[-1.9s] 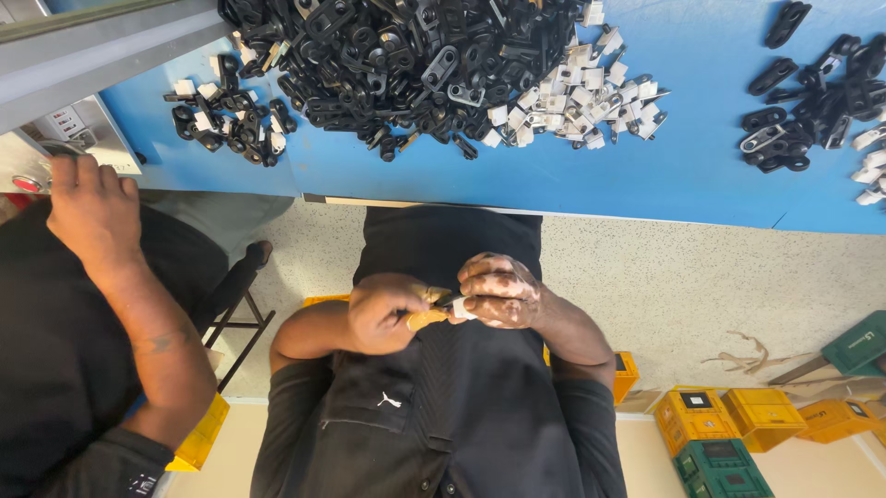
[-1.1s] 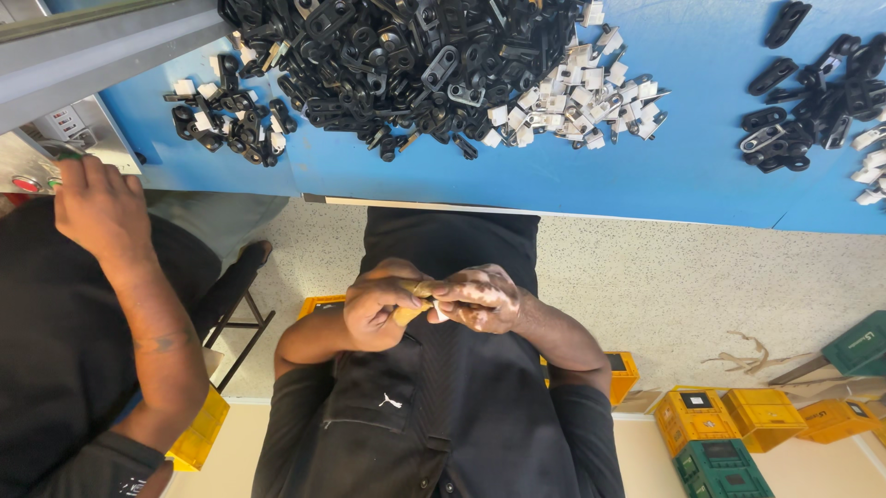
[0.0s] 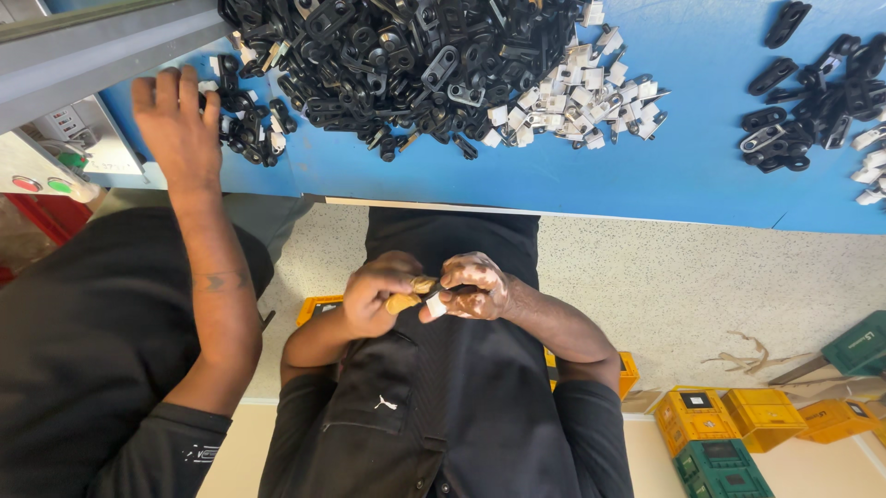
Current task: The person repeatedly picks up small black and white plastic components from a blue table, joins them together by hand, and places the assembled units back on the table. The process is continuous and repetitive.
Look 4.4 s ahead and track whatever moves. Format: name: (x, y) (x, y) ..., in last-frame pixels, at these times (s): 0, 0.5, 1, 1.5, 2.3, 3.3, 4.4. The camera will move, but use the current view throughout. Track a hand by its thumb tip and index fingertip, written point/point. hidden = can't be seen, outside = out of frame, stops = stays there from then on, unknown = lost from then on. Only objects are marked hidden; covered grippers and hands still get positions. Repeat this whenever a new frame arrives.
white plastic clip: (436, 306) (430, 309) (421, 312) (421, 294) (209, 140) stops
black plastic link: (431, 290) (424, 296) (417, 298) (414, 282) hidden hidden hidden
white plastic clip: (491, 138) (491, 138) (491, 138) (491, 138) (491, 138) (448, 266) (453, 306)
black plastic link: hidden hidden hidden hidden hidden (427, 271) (436, 301)
left hand: (417, 296)/(406, 283) (413, 323)/(400, 280) (411, 316)/(394, 302) (404, 290)/(415, 257) (354, 171)/(344, 166) (425, 257)/(440, 250) (431, 304)/(419, 284)
right hand: (428, 305)/(463, 301) (430, 300)/(460, 301) (423, 297)/(440, 303) (413, 305)/(432, 285) (479, 164)/(485, 153) (450, 267)/(459, 253) (439, 326)/(467, 298)

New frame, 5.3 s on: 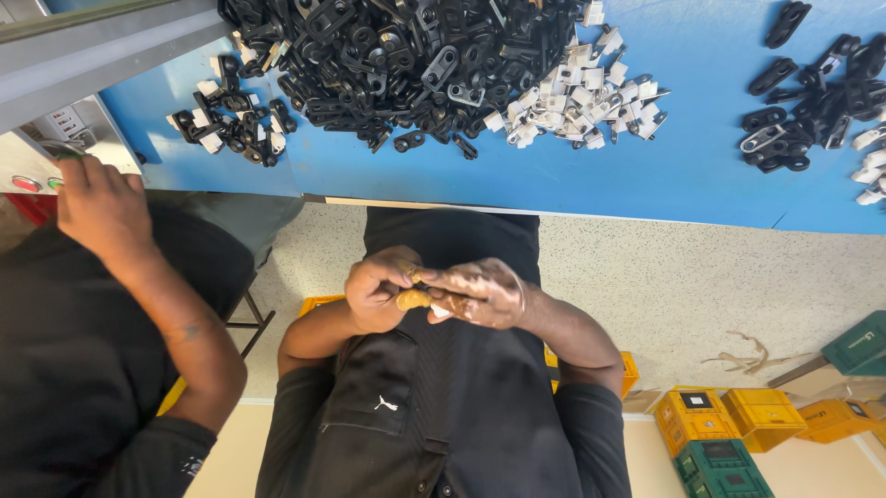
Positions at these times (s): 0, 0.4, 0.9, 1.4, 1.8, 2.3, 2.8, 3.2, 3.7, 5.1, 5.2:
white plastic clip: (440, 311) (434, 310) (435, 313) (425, 282) (251, 141) hidden hidden hidden hidden hidden hidden
black plastic link: (422, 288) (431, 293) (429, 298) (419, 266) (237, 144) hidden hidden hidden hidden hidden hidden
white plastic clip: hidden hidden hidden hidden hidden (506, 216) (443, 250) (419, 277) (424, 300) (433, 290) (434, 307)
black plastic link: (408, 141) (408, 141) (408, 141) (408, 141) (408, 141) (412, 169) (422, 249) (411, 270) (421, 286) (428, 283) (420, 286)
left hand: (420, 306)/(401, 284) (427, 308)/(405, 295) (403, 321)/(421, 278) (410, 278)/(404, 253) (254, 168)/(236, 169) (415, 187)/(406, 173) (422, 256)/(423, 231) (401, 266)/(419, 257) (421, 296)/(418, 279) (417, 310)/(397, 295) (418, 313)/(399, 284)
right hand: (430, 315)/(450, 306) (419, 316)/(451, 304) (429, 311)/(461, 302) (413, 296)/(435, 269) (505, 160)/(522, 148) (503, 214)/(510, 205) (436, 259)/(451, 242) (423, 282)/(431, 280) (431, 295)/(431, 287) (426, 292)/(451, 283) (427, 298)/(452, 291)

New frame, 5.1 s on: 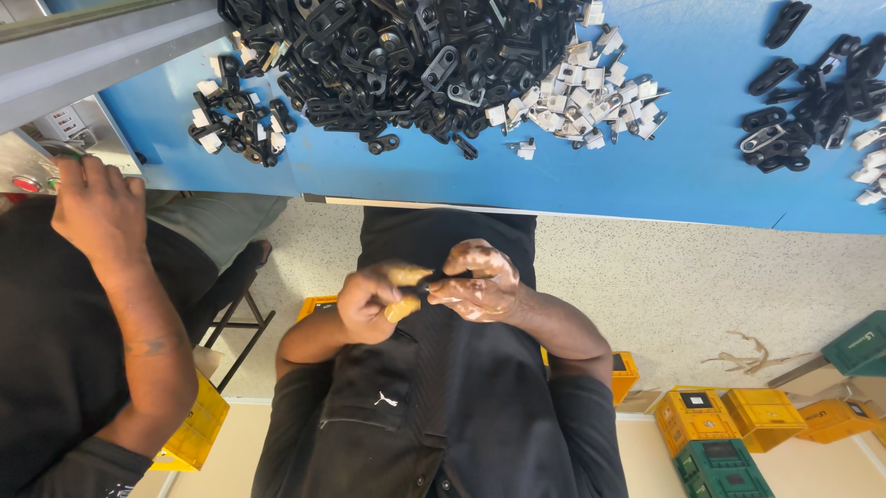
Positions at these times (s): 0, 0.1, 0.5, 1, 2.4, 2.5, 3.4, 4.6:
white plastic clip: (432, 289) (433, 306) (427, 311) (416, 240) (211, 48) stops
black plastic link: (428, 282) (419, 285) (420, 291) (407, 225) (207, 58) stops
white plastic clip: (525, 148) (525, 148) (525, 148) (525, 148) (435, 262) (431, 265) (426, 307) (434, 316)
black plastic link: (383, 144) (383, 144) (383, 144) (383, 144) (420, 261) (418, 267) (421, 292) (424, 300)
left hand: (416, 310)/(396, 294) (418, 313)/(399, 284) (423, 310)/(403, 283) (403, 246)/(388, 225) (423, 263)/(429, 235) (408, 270)/(425, 249) (419, 319)/(401, 269) (419, 304)/(409, 294)
right hand: (426, 291)/(451, 283) (426, 297)/(451, 290) (420, 306)/(438, 300) (426, 240)/(432, 222) (442, 255)/(455, 259) (438, 263)/(456, 271) (431, 299)/(423, 279) (433, 313)/(444, 303)

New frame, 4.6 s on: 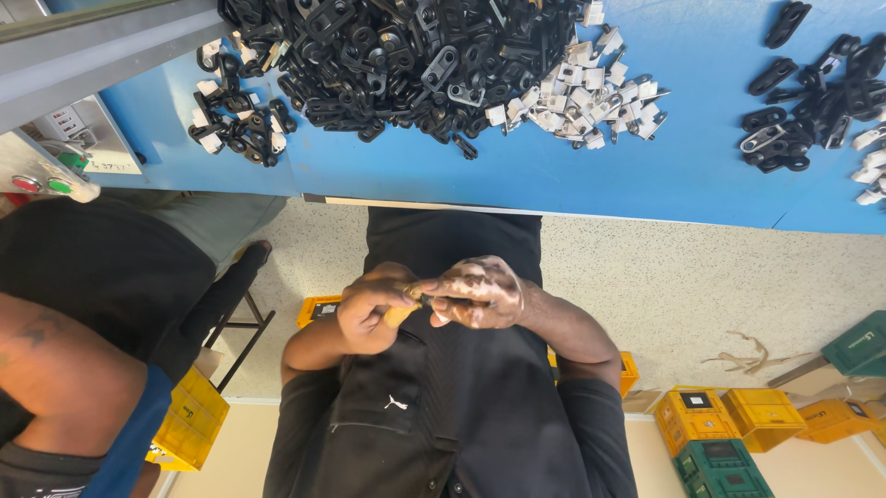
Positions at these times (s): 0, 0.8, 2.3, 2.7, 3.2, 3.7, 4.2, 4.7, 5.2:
white plastic clip: (435, 315) hidden (228, 110) stops
black plastic link: (425, 300) (422, 280) hidden hidden hidden hidden hidden hidden hidden
white plastic clip: hidden hidden (515, 111) (489, 270) (472, 255) (458, 285) (461, 304) (460, 287) (469, 299)
black plastic link: (464, 147) (464, 147) (461, 140) (448, 200) (455, 258) (452, 277) (454, 292) (452, 292) (449, 283)
left hand: (419, 304)/(410, 294) (403, 288)/(407, 274) (455, 176)/(472, 157) (429, 194)/(441, 185) (453, 245)/(467, 233) (447, 291)/(450, 266) (446, 310)/(445, 295) (443, 291)/(438, 271) (441, 311)/(428, 273)
right hand: (433, 313)/(444, 303) (434, 296)/(440, 298) (511, 117)/(523, 105) (494, 292)/(479, 259) (476, 255)/(487, 257) (464, 274)/(470, 275) (457, 297)/(479, 290) (452, 293)/(465, 277) (449, 298)/(468, 283)

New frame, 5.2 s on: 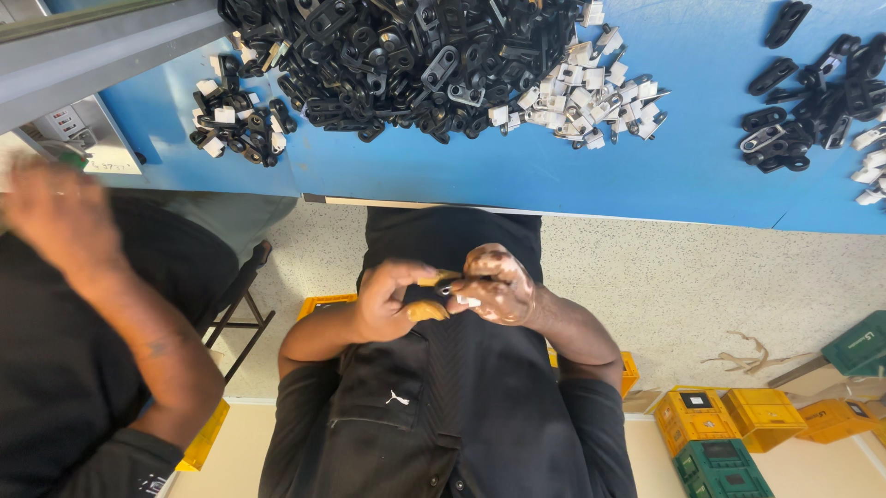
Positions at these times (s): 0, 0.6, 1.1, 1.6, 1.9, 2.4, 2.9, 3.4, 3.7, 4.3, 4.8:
white plastic clip: (468, 302) (446, 300) (444, 317) (321, 175) (235, 140) stops
black plastic link: (447, 286) (434, 284) (440, 302) (309, 162) hidden hidden hidden hidden hidden hidden hidden
white plastic clip: hidden hidden hidden hidden hidden (503, 268) (502, 248) (479, 296) (479, 295) (477, 299) (462, 307)
black plastic link: hidden hidden hidden hidden hidden hidden (482, 229) (475, 279) (469, 282) (464, 290) (455, 299)
left hand: (439, 313)/(427, 275) (416, 297)/(411, 283) (428, 313)/(427, 284) (323, 176)/(304, 169) (406, 180)/(421, 170) (460, 173)/(474, 151) (472, 224)/(484, 214) (472, 296)/(469, 277) (467, 297)/(462, 267) (455, 302)/(455, 281) (440, 311)/(414, 303)
right hand: (447, 300)/(467, 286) (444, 296)/(467, 295) (447, 301)/(466, 307) (482, 190)/(492, 169) (536, 119)/(539, 109) (496, 285)/(508, 266) (500, 248)/(509, 240) (486, 271)/(490, 276) (468, 303)/(480, 287) (467, 307)/(484, 289) (448, 322)/(458, 307)

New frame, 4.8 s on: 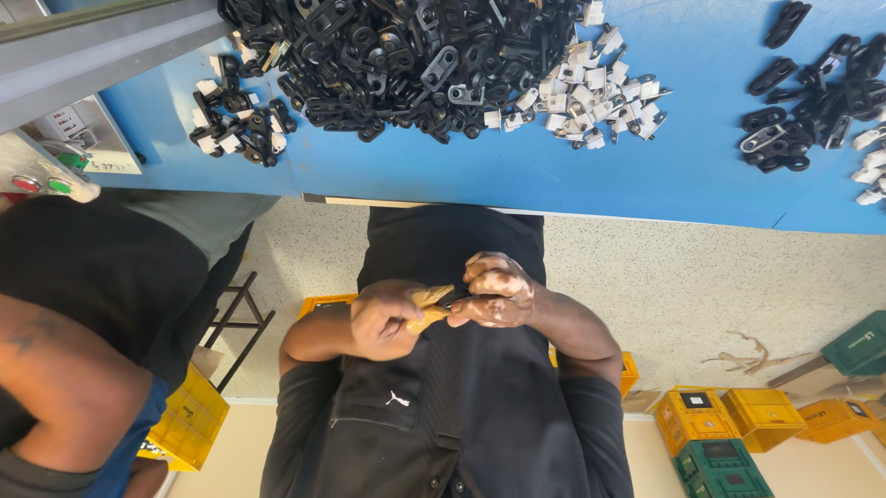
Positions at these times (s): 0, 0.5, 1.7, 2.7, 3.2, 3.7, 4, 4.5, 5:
white plastic clip: (458, 307) (435, 317) hidden hidden hidden hidden hidden hidden hidden
black plastic link: (451, 299) (424, 301) hidden hidden hidden hidden hidden hidden hidden
white plastic clip: (512, 122) (512, 122) (506, 121) (472, 231) (454, 292) (461, 302) (457, 305) (462, 281) (509, 291)
black plastic link: hidden hidden hidden (446, 269) (445, 286) (448, 291) (443, 289) (445, 264) (481, 271)
left hand: (437, 312)/(410, 304) (415, 314)/(409, 304) (416, 177)/(422, 169) (448, 263)/(449, 243) (440, 299)/(442, 273) (446, 319)/(437, 273) (431, 309)/(425, 275) (441, 278)/(431, 265) (471, 295)/(456, 257)
right hand: (444, 322)/(454, 307) (435, 307)/(439, 293) (510, 129)/(512, 110) (465, 268)/(465, 264) (450, 292)/(449, 278) (465, 301)/(455, 286) (441, 314)/(449, 294) (453, 279)/(463, 272) (481, 281)/(492, 268)

